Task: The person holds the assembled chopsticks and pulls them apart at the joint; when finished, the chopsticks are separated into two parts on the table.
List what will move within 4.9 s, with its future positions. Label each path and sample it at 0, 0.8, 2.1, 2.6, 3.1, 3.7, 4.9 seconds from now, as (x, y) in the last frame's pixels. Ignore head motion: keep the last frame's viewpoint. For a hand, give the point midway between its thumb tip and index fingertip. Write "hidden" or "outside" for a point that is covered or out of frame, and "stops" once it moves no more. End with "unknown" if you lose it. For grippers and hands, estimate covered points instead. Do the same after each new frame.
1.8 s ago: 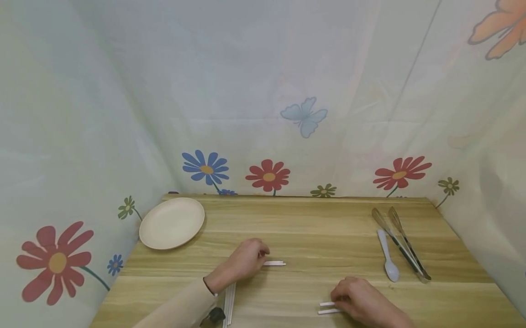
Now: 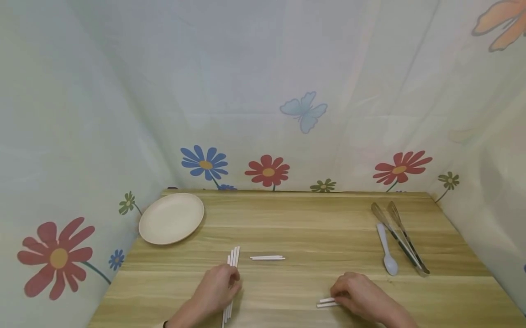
white chopstick tip half: hidden (232, 295) (233, 292) (232, 291) (232, 291) (230, 292) (232, 283)
white chopstick handle half: (237, 259) (237, 259) (237, 262) (237, 262) (236, 262) (242, 262) (258, 252)
left hand: (236, 279) (233, 290) (230, 293) (228, 295) (228, 294) (226, 293) (232, 276)
right hand: (325, 296) (326, 296) (325, 298) (325, 299) (325, 299) (324, 299) (318, 281)

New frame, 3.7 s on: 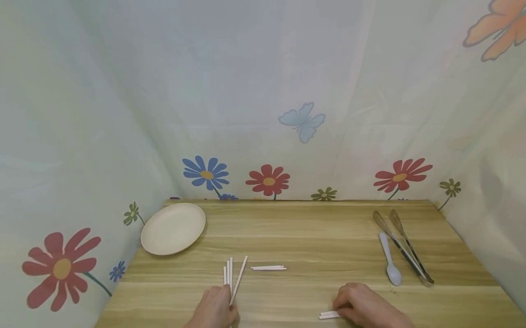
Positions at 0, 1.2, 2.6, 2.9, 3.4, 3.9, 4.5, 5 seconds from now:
white chopstick tip half: (231, 302) (233, 294) (246, 277) (250, 277) (256, 273) (264, 272) (270, 270) (272, 269)
white chopstick handle half: (242, 271) (259, 260) (281, 269) (284, 270) (290, 267) (296, 268) (302, 269) (303, 270)
left hand: (227, 303) (233, 286) (252, 275) (256, 272) (262, 269) (268, 269) (274, 270) (277, 269)
right hand: (327, 310) (320, 291) (304, 270) (301, 267) (295, 265) (293, 265) stops

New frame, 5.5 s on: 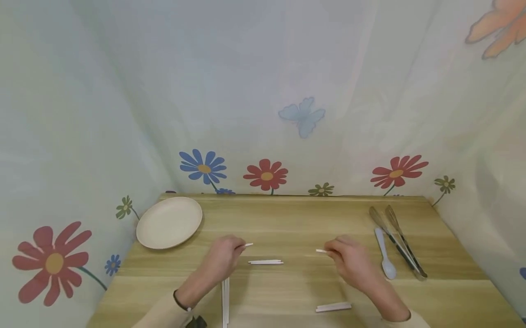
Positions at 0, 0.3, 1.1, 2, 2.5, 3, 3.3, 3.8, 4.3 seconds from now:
white chopstick tip half: (240, 247) (250, 248) (256, 249) (260, 250) (261, 249) (261, 251) (262, 252) stops
white chopstick handle half: (330, 252) (325, 256) (328, 263) (329, 273) (330, 275) (330, 278) (330, 281) (330, 284) (330, 287)
left hand: (243, 245) (251, 246) (255, 246) (258, 246) (259, 247) (260, 248) (260, 249) stops
right hand: (318, 249) (315, 254) (316, 261) (316, 271) (317, 274) (318, 276) (317, 280) (316, 283) (316, 286)

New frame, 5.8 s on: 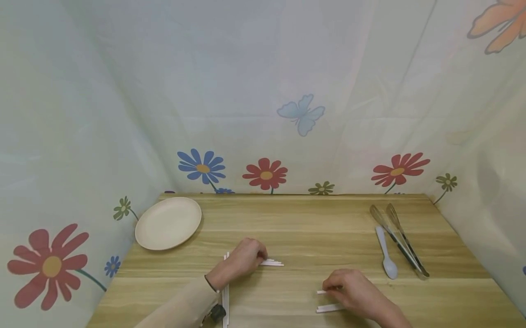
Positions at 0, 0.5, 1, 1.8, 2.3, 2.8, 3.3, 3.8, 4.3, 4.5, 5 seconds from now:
white chopstick handle half: (330, 291) (330, 292) (330, 295) (330, 296) (330, 298) (330, 299) stops
left hand: (260, 256) (260, 257) (260, 257) (258, 255) (253, 260) (246, 269) (241, 275) (234, 284) (232, 290) stops

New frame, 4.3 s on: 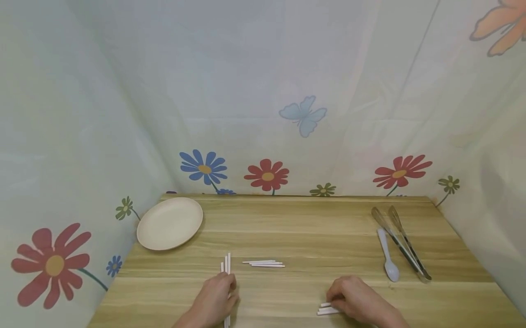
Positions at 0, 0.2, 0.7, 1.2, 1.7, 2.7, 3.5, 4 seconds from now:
white chopstick tip half: (229, 304) (229, 304) (230, 304) (228, 304) (225, 303) (219, 293) (225, 281) (235, 275)
white chopstick handle half: (229, 264) (229, 264) (229, 265) (228, 265) (225, 266) (231, 261) (247, 256) (258, 251)
left hand: (233, 291) (232, 292) (231, 292) (226, 291) (222, 288) (216, 287) (227, 274) (238, 267)
right hand: (322, 300) (322, 300) (322, 300) (322, 301) (322, 300) (322, 301) (316, 280) (308, 270)

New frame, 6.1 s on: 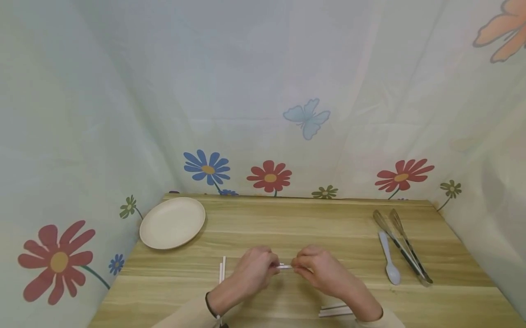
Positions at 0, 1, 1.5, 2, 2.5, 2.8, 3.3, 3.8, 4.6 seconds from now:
white chopstick tip half: (270, 267) (240, 254) (257, 254) (259, 252) (261, 251) (262, 251) (264, 252) (265, 253) (265, 257)
white chopstick handle half: (300, 266) (337, 257) (326, 268) (327, 270) (329, 273) (330, 275) (332, 280) (334, 284) (337, 288)
left hand: (273, 267) (242, 255) (257, 252) (259, 250) (260, 249) (261, 249) (263, 249) (263, 250) (263, 253)
right hand: (287, 265) (322, 255) (311, 265) (312, 268) (315, 270) (315, 272) (317, 278) (319, 281) (322, 284)

